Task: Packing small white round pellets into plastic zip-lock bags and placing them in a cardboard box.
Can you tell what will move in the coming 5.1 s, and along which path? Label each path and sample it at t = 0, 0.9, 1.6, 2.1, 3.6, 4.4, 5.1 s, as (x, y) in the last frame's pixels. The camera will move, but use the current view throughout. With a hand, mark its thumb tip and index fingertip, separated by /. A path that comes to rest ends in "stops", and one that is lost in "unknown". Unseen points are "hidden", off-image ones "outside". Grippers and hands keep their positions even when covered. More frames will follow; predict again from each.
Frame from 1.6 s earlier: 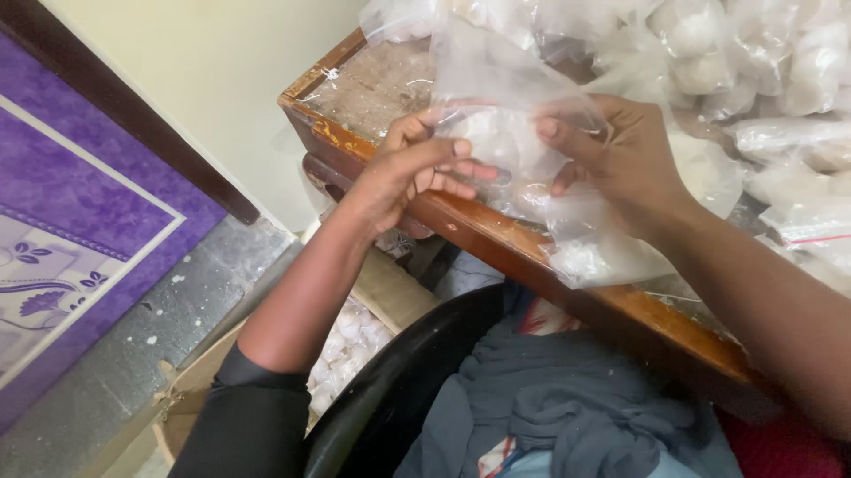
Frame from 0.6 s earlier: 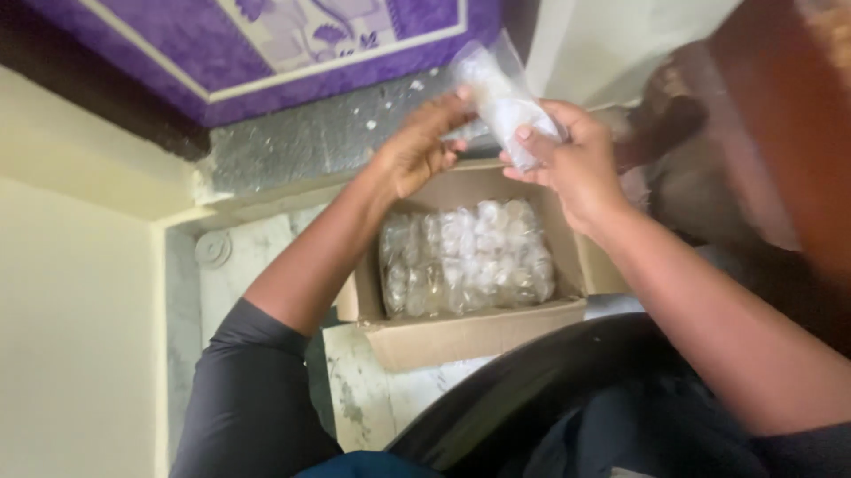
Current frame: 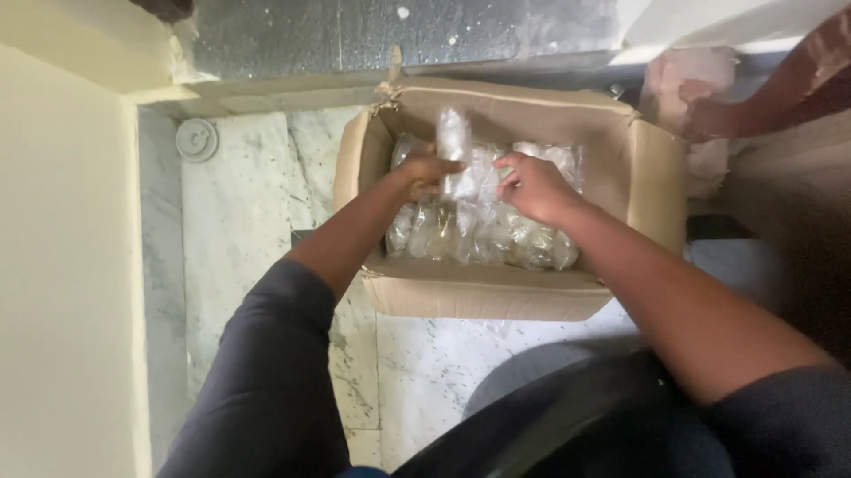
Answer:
zip-lock bag of white pellets: (455, 153) (435, 162) hidden hidden hidden hidden hidden
left hand: (465, 166)/(449, 151) (435, 192)/(442, 160) (511, 189)/(494, 159) outside outside outside (831, 239)/outside
right hand: (501, 191)/(494, 166) (497, 179)/(490, 155) (541, 170)/(539, 135) outside outside outside outside

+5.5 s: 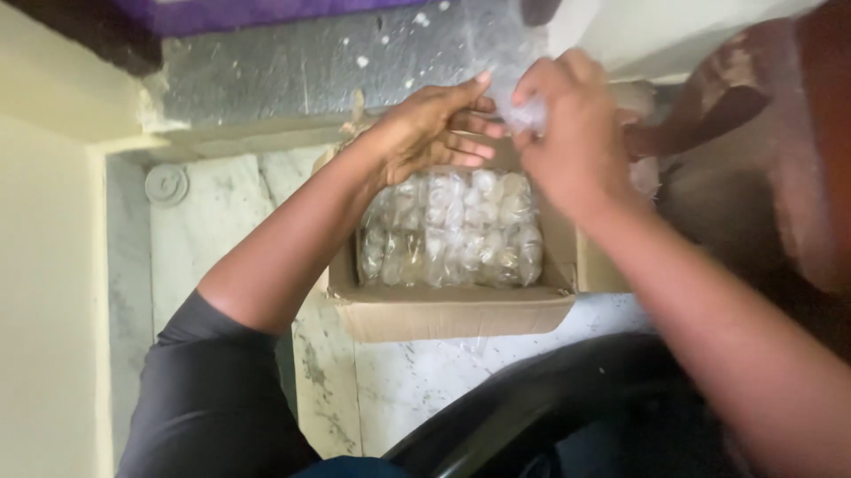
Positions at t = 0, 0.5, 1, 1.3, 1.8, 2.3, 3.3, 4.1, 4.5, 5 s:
zip-lock bag of white pellets: (516, 104) (444, 184) (437, 185) (428, 190) hidden hidden hidden hidden hidden hidden
zip-lock bag of white pellets: hidden hidden hidden hidden hidden (702, 398) (788, 206) (776, 206) (782, 189) (710, 163)
left hand: (486, 91)/(492, 111) (447, 189)/(442, 182) (449, 203)/(425, 178) (408, 220)/(425, 180) (477, 224)/(471, 181) (680, 436)/(739, 369) (689, 220)/(778, 191) (720, 195)/(722, 146) (741, 230)/(763, 158) (685, 187)/(705, 134)
right hand: (526, 129)/(527, 99) (491, 189)/(475, 167) (485, 197)/(468, 170) (486, 199)/(466, 157) (514, 193)/(497, 156) (815, 186)/(780, 147) (850, 204)/(800, 156) outside/(812, 169) outside/(821, 182) (782, 209)/(773, 161)

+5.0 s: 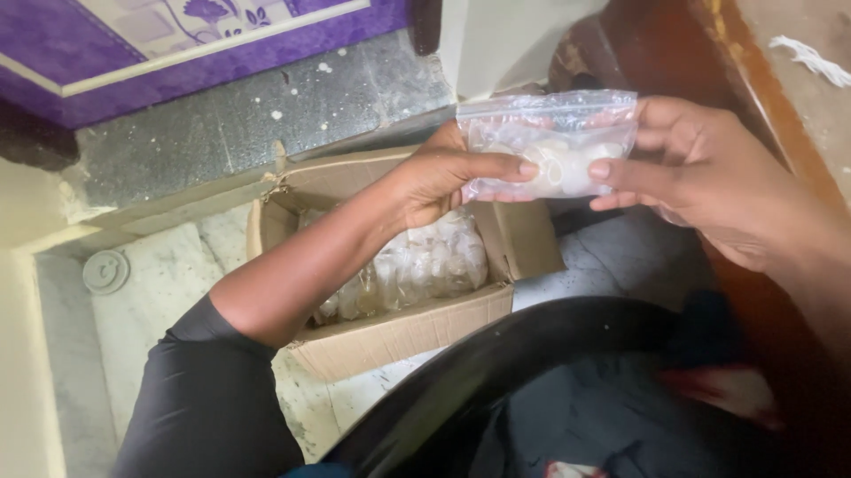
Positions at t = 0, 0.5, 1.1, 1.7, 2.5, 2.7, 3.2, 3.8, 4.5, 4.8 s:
zip-lock bag of white pellets: (548, 150) (379, 156) (411, 212) (400, 204) hidden hidden hidden hidden hidden hidden
left hand: (528, 174)/(540, 129) (362, 168)/(359, 148) (402, 222)/(399, 188) (378, 221)/(385, 199) (431, 214)/(405, 183) (470, 176)/(458, 109) outside outside outside outside
right hand: (604, 174)/(595, 138) (425, 183)/(423, 143) (408, 215)/(397, 201) (409, 216)/(397, 205) (462, 191)/(432, 166) (511, 193)/(504, 160) outside outside outside outside

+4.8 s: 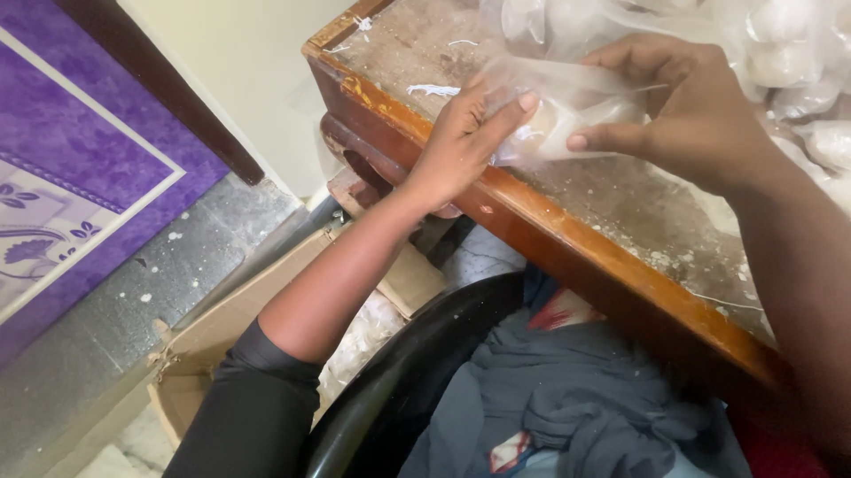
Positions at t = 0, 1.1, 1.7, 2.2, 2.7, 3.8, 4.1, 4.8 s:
zip-lock bag of white pellets: (558, 117) (342, 205) (291, 290) (369, 298) (366, 300) hidden hidden hidden
zip-lock bag of white pellets: hidden (550, 139) hidden hidden hidden (532, 119) (583, 81) (572, 62)
left hand: (532, 102)/(547, 100) (332, 224)/(336, 178) (272, 274)/(278, 271) (372, 283)/(354, 288) (375, 314)/(368, 282) (542, 83)/(527, 66) (567, 56)/(567, 32) (539, 11)/(546, 8)
right hand: (578, 143)/(582, 81) (354, 231)/(361, 204) (301, 302)/(298, 298) (321, 270)/(314, 257) (343, 285)/(338, 256) (576, 127)/(542, 61) (639, 68)/(642, 42) (586, 75)/(581, 55)

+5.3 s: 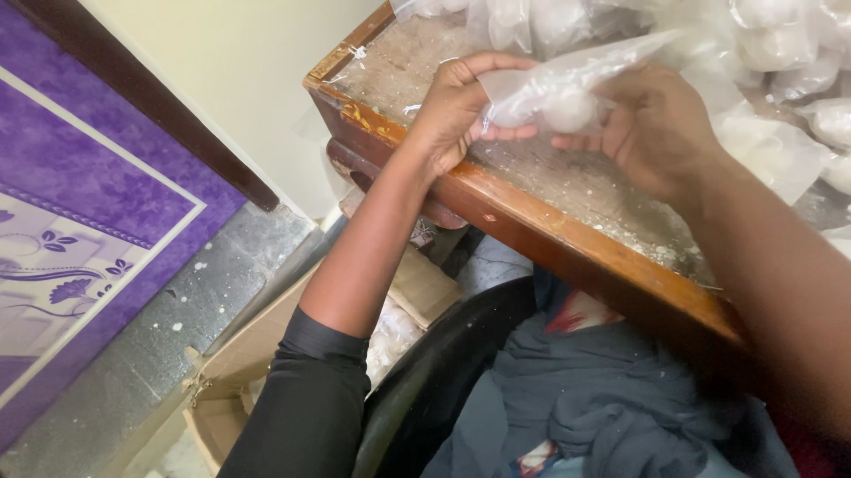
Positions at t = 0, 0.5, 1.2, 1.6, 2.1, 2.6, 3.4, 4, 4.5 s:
zip-lock bag of white pellets: (558, 96) (548, 76) (543, 112) (495, 117) (310, 241) (337, 313) (366, 312) hidden hidden
left hand: (519, 84)/(539, 68) (484, 42)/(537, 52) (528, 109)/(534, 78) (492, 117)/(497, 80) (303, 246)/(333, 244) (325, 313)/(334, 309) (364, 328)/(354, 308) (359, 242)/(351, 232) (519, 174)/(522, 141)
right hand: (598, 78)/(571, 74) (573, 93)/(572, 74) (556, 125)/(546, 88) (538, 124)/(530, 99) (320, 249)/(315, 226) (397, 327)/(371, 309) (403, 293)/(378, 296) (378, 239)/(339, 213) (617, 93)/outside

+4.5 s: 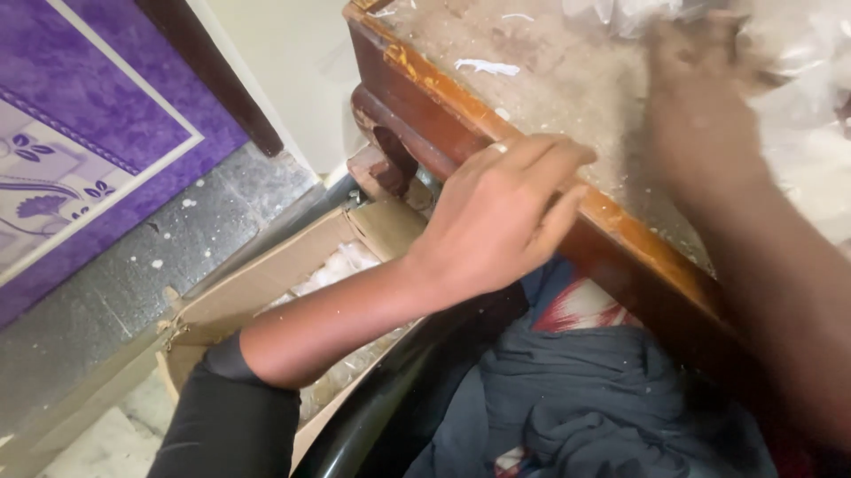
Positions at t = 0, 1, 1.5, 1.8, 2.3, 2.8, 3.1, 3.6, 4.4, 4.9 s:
zip-lock bag of white pellets: hidden (450, 84) (495, 126) (494, 129) (487, 146) (490, 154) (486, 179) (493, 125) (479, 152) (478, 148)
left hand: (570, 191)/(579, 157) (505, 136)/(497, 105) (460, 195)/(469, 128) (465, 167)/(474, 123) (460, 141)/(480, 140) (465, 167)/(476, 144) (438, 145)/(451, 140) (406, 112)/(458, 118) (430, 136)/(454, 116) (417, 131)/(420, 146)
right hand: (672, 124)/(675, 14) (560, 113)/(559, 92) (567, 87)/(526, 67) (564, 89)/(528, 83) (520, 142)/(501, 142) (532, 157)/(500, 143) (516, 229)/(468, 145) (537, 114)/(517, 135) (541, 134)/(519, 136) (495, 205)/(484, 110)

